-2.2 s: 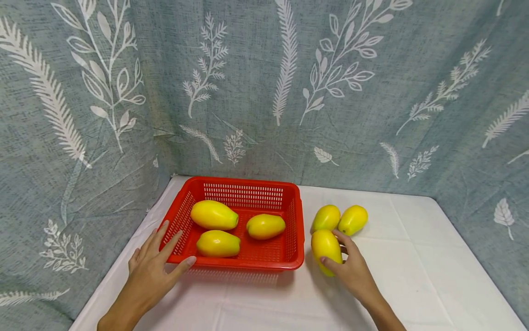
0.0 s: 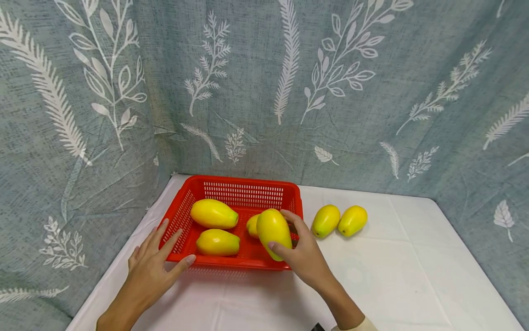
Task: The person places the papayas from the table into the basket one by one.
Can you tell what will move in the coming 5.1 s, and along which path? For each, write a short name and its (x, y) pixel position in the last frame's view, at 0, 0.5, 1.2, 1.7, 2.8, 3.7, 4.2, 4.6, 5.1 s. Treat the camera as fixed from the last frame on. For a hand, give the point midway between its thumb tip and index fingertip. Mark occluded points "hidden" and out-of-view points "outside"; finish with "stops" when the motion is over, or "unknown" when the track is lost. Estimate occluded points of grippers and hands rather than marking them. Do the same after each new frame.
yellow papaya: (274, 234) (264, 233) (258, 243) stops
right hand: (264, 223) (255, 221) (263, 221) (280, 221) (335, 230) (349, 228) (348, 219) (347, 214) (341, 210)

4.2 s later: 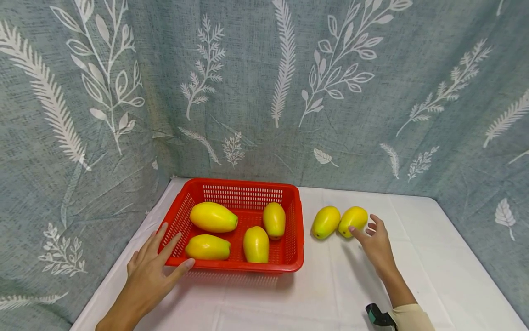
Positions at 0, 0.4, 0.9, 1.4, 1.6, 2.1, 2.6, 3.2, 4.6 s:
yellow papaya: (353, 222) (353, 222) (351, 221) (351, 223) (352, 223) (351, 219) (342, 216) (323, 218) (270, 234)
right hand: (348, 219) (347, 215) (341, 210) (340, 211) (342, 211) (340, 207) (331, 202) (312, 204) (272, 211)

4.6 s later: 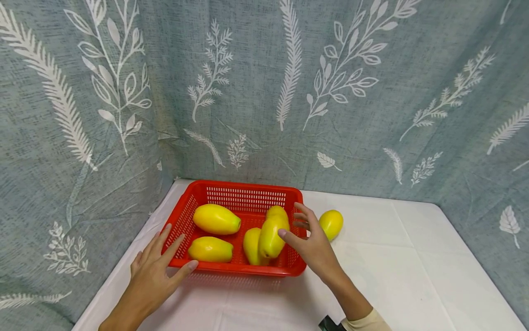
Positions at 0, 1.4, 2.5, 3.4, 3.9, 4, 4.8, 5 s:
yellow papaya: (274, 236) (277, 250) stops
right hand: (276, 213) (313, 220) (333, 227) (323, 219) stops

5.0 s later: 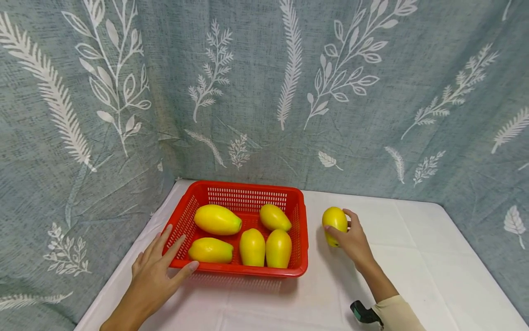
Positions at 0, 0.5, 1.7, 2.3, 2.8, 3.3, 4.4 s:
yellow papaya: (335, 226) (342, 231) (317, 232) (277, 235) (255, 236) (228, 239) (228, 239)
right hand: (323, 216) (330, 220) (305, 220) (265, 222) (245, 223) (252, 224) (316, 223)

